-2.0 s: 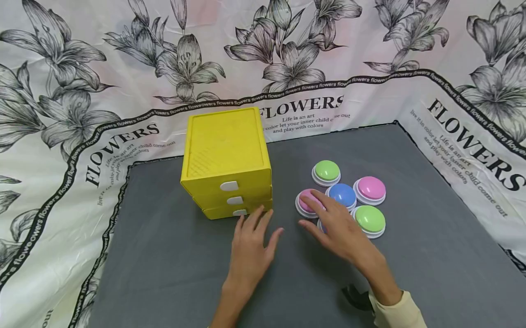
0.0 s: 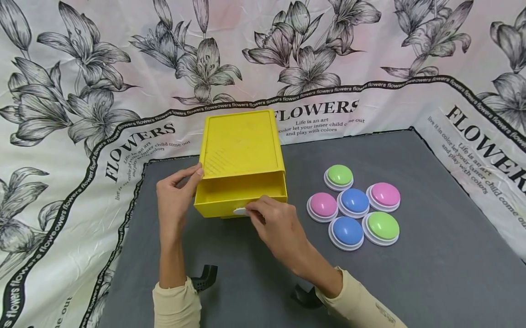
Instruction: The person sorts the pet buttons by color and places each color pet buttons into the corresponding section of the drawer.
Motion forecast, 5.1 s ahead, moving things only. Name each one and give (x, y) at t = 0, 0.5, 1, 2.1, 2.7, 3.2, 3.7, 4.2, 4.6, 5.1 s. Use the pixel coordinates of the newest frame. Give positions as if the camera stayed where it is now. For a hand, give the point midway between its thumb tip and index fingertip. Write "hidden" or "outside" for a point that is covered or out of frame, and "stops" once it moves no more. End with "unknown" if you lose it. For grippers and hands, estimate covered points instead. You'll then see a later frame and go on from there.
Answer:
green pet button: (339, 177) (339, 177) (339, 177) (339, 177) (337, 176) (333, 176) (333, 175) (330, 171) (331, 164) (327, 160)
right hand: (249, 212) (249, 228) (253, 234) (311, 183) (331, 176) (331, 177) (333, 174) (331, 170) (330, 161) (327, 157)

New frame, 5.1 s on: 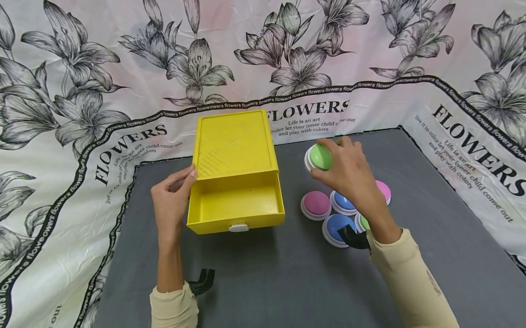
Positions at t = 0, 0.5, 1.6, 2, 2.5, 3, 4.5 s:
green pet button: (320, 159) (297, 163) (210, 197) (205, 199) (207, 206) (211, 208) (216, 204)
right hand: (319, 156) (294, 162) (209, 200) (205, 201) (210, 207) (215, 207) (323, 171)

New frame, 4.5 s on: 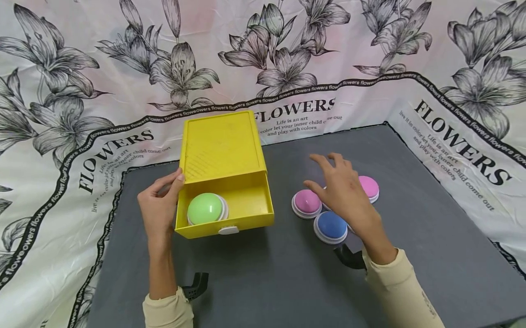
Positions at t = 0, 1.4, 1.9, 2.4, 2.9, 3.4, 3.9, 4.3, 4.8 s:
green pet button: hidden (355, 218) (360, 215) (352, 200) (314, 192) (264, 187) (237, 196) (234, 198) (236, 200)
right hand: (312, 171) (354, 216) (361, 212) (348, 199) (315, 191) (267, 186) (241, 196) (240, 200) (243, 202)

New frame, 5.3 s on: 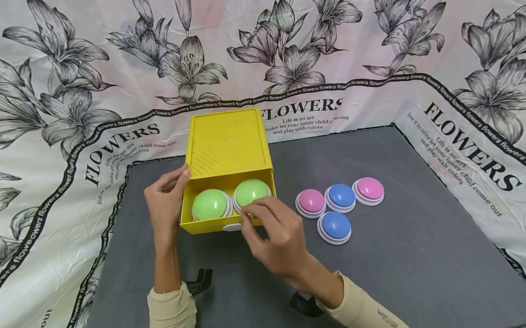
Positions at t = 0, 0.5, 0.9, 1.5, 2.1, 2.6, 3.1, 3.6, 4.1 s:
yellow top drawer: (229, 220) (229, 220) (228, 197) (227, 186) stops
yellow middle drawer: hidden hidden hidden (229, 201) (229, 201) (232, 200) (232, 205) (233, 214) (235, 218)
right hand: (246, 211) (238, 224) (237, 201) (239, 181) (245, 189) (243, 201) (242, 207) (245, 232) (248, 242)

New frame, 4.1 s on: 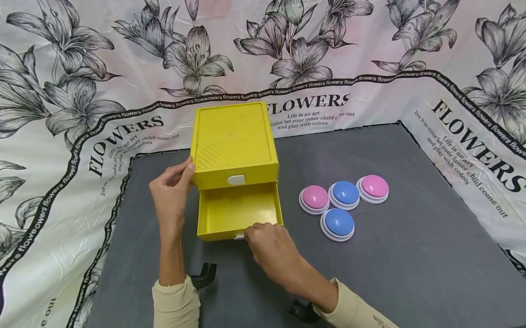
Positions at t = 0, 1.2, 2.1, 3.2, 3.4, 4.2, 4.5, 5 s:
pink pet button: (314, 199) (306, 198) (306, 199) (306, 193) (305, 194) (261, 201) (232, 207) (217, 215)
right hand: (252, 238) (302, 195) (309, 197) (306, 191) (304, 193) (259, 201) (232, 206) (221, 219)

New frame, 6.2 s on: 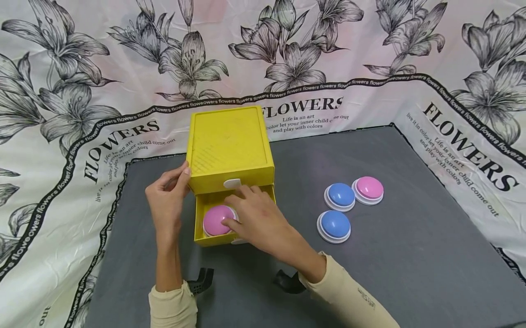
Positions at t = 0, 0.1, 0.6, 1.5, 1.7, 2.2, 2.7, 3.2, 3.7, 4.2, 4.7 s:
pink pet button: (369, 190) (369, 190) (369, 190) (361, 188) (363, 189) (361, 182) (328, 188) (285, 201) (251, 209) (248, 214) (248, 216)
right hand: (230, 214) (237, 213) (309, 173) (360, 188) (364, 188) (358, 180) (325, 187) (281, 202) (250, 213) (251, 216) (249, 210)

